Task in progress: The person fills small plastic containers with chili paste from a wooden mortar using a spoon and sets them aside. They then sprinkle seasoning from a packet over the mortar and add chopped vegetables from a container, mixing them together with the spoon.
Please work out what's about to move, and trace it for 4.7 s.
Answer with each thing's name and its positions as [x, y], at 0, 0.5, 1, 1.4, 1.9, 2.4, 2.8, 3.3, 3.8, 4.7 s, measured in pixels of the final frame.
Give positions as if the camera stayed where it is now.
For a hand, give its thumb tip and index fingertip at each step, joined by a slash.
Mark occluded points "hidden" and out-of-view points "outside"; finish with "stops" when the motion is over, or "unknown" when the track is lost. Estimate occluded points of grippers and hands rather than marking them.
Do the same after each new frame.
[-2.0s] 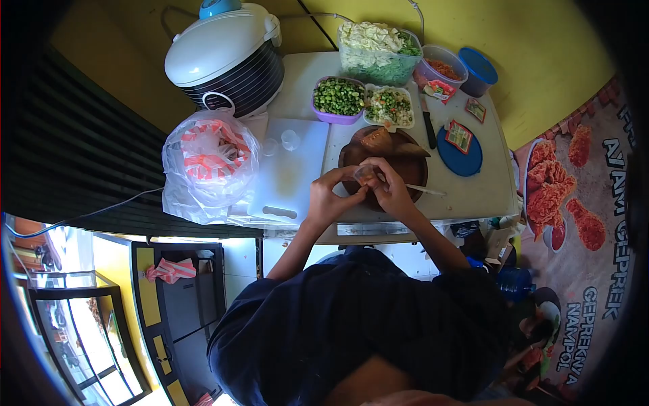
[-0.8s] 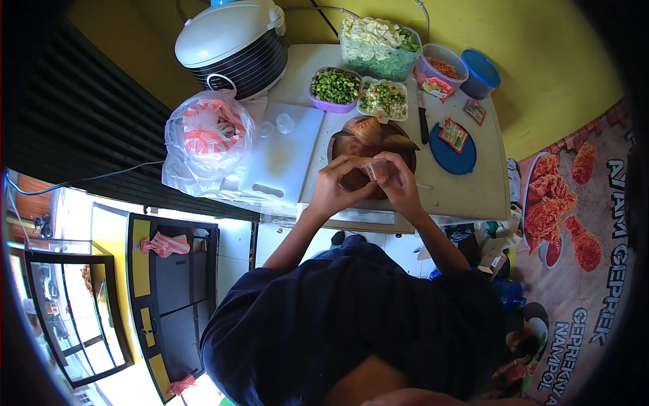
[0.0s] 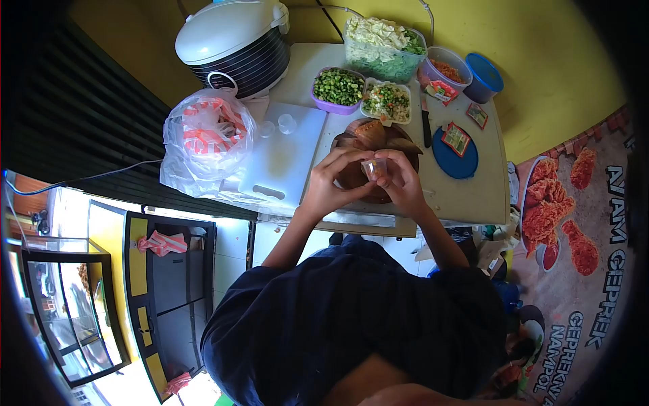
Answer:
small clear plastic cup of chili paste: [375, 170] [369, 168] [369, 168] [372, 160] [369, 171] [399, 164] [441, 103] [441, 112] [436, 103] [436, 103]
metal spoon: [422, 189] [422, 189] [422, 189] [422, 189] [422, 189] [422, 189] [422, 189] [422, 189] [394, 177] [430, 111]
left hand: [370, 181]/[370, 155] [361, 180]/[362, 155] [361, 176]/[360, 152] [364, 175]/[361, 148] [360, 184]/[360, 157] [385, 175]/[390, 147] [385, 138]/[383, 134] [328, 124]/[327, 117] [320, 149]/[320, 139] [315, 91]/[313, 90]
right hand: [375, 182]/[376, 156] [368, 176]/[368, 154] [368, 174]/[369, 154] [381, 168]/[377, 140] [369, 181]/[370, 156] [400, 179]/[401, 152] [439, 109]/[444, 98] [433, 114]/[437, 105] [417, 187]/[425, 186] [462, 112]/[446, 116]

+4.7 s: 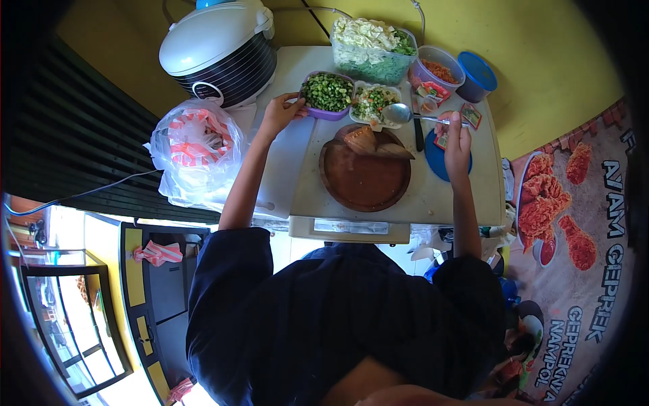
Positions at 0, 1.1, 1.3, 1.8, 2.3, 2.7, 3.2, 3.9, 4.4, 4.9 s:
metal spoon: [421, 117] [405, 93] [405, 96] [408, 104] [387, 150] [404, 130] [425, 101] [404, 101] [407, 105] [408, 120]
left hand: [303, 98]/[300, 95] [312, 152]/[313, 145] [313, 156]/[315, 148] [316, 161]/[318, 152] stops
right hand: [455, 116]/[438, 121] [427, 87]/[413, 96] [432, 92]/[417, 99] [441, 103]/[425, 108] [418, 157]/[406, 163] [443, 144]/[426, 143] [447, 95]/[435, 105] [428, 94]/[415, 102] [436, 101]/[420, 106] [448, 115]/[430, 119]

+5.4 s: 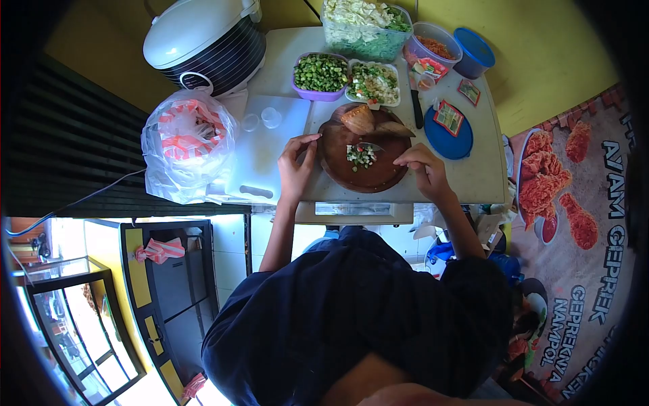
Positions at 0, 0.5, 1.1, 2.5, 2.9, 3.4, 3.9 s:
metal spoon: [389, 155] [428, 110] [418, 110] [398, 108] [396, 115] [406, 69] [396, 74]
right hand: [410, 159]/[399, 161] [462, 111]/[444, 113] [452, 106]/[436, 113] [437, 86]/[420, 100] [433, 103]/[416, 114] [431, 67]/[417, 75] [422, 69]/[407, 79]

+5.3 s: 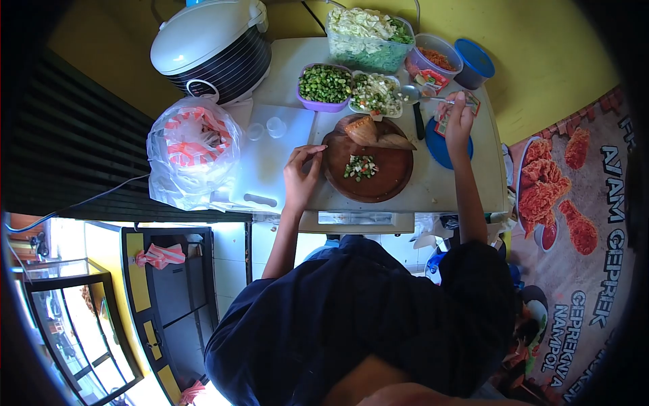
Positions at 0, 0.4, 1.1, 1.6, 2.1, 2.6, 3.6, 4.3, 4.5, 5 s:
metal spoon: [429, 97] [430, 95] [416, 103] [419, 99] [412, 100] [405, 95] [399, 144] [398, 84] [399, 78] [387, 76]
right hand: [459, 96]/[443, 102] [448, 92]/[438, 98] [445, 102]/[431, 108] [447, 99]/[434, 104] [435, 94]/[424, 100] [429, 88]/[416, 96] [431, 135]/[417, 147] [431, 70]/[417, 82] [422, 63]/[411, 76] [410, 61]/[398, 72]

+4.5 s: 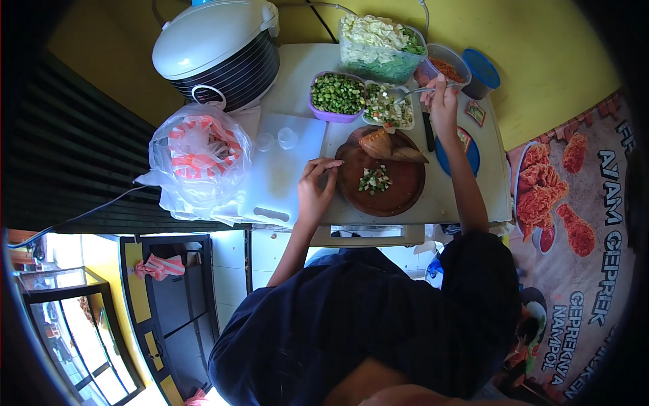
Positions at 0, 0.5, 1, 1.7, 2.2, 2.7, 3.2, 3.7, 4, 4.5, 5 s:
metal spoon: [415, 91] [402, 88] [407, 133] [400, 97] [394, 91] [391, 93] [388, 92] [388, 91] [388, 93] [389, 89] [391, 87]
left hand: [333, 170]/[339, 162] [334, 171]/[339, 163] [335, 171]/[339, 162] [335, 172]/[339, 162] [335, 172]/[339, 162] [335, 166]/[334, 153] [368, 117]/[305, 98] [368, 113]/[307, 95] [369, 112]/[306, 95] [371, 111]/[307, 90] [370, 106]/[314, 82]
right hand: [439, 77]/[427, 89] [426, 74]/[413, 84] [443, 114]/[429, 127] [426, 77]/[416, 90] [416, 71]/[407, 85] [415, 74]/[402, 87] [414, 74]/[400, 86] [416, 74]/[402, 86] [415, 76]/[401, 86] [418, 75]/[402, 84] [422, 73]/[406, 81]

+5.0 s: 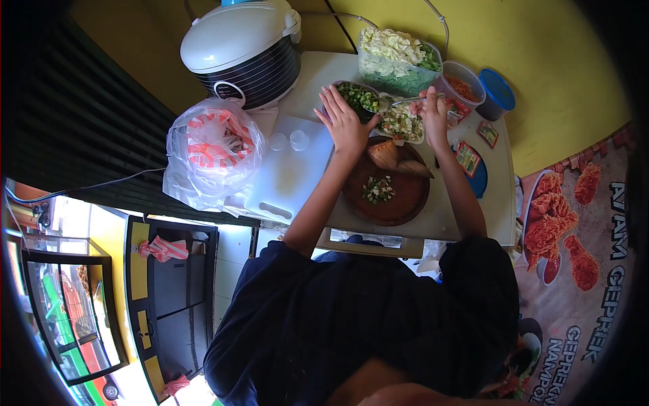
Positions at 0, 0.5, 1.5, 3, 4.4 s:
metal spoon: [403, 100] [416, 127] [415, 192] [450, 154] [434, 108]
left hand: [381, 117]/[329, 89] [360, 145]/[325, 111] [329, 183]/[328, 171] [331, 185]/[333, 176] [335, 186]/[336, 174]
right hand: [433, 88]/[418, 96] [452, 112]/[437, 120] [427, 213]/[421, 210] [479, 167]/[462, 167] [463, 97]/[447, 104]

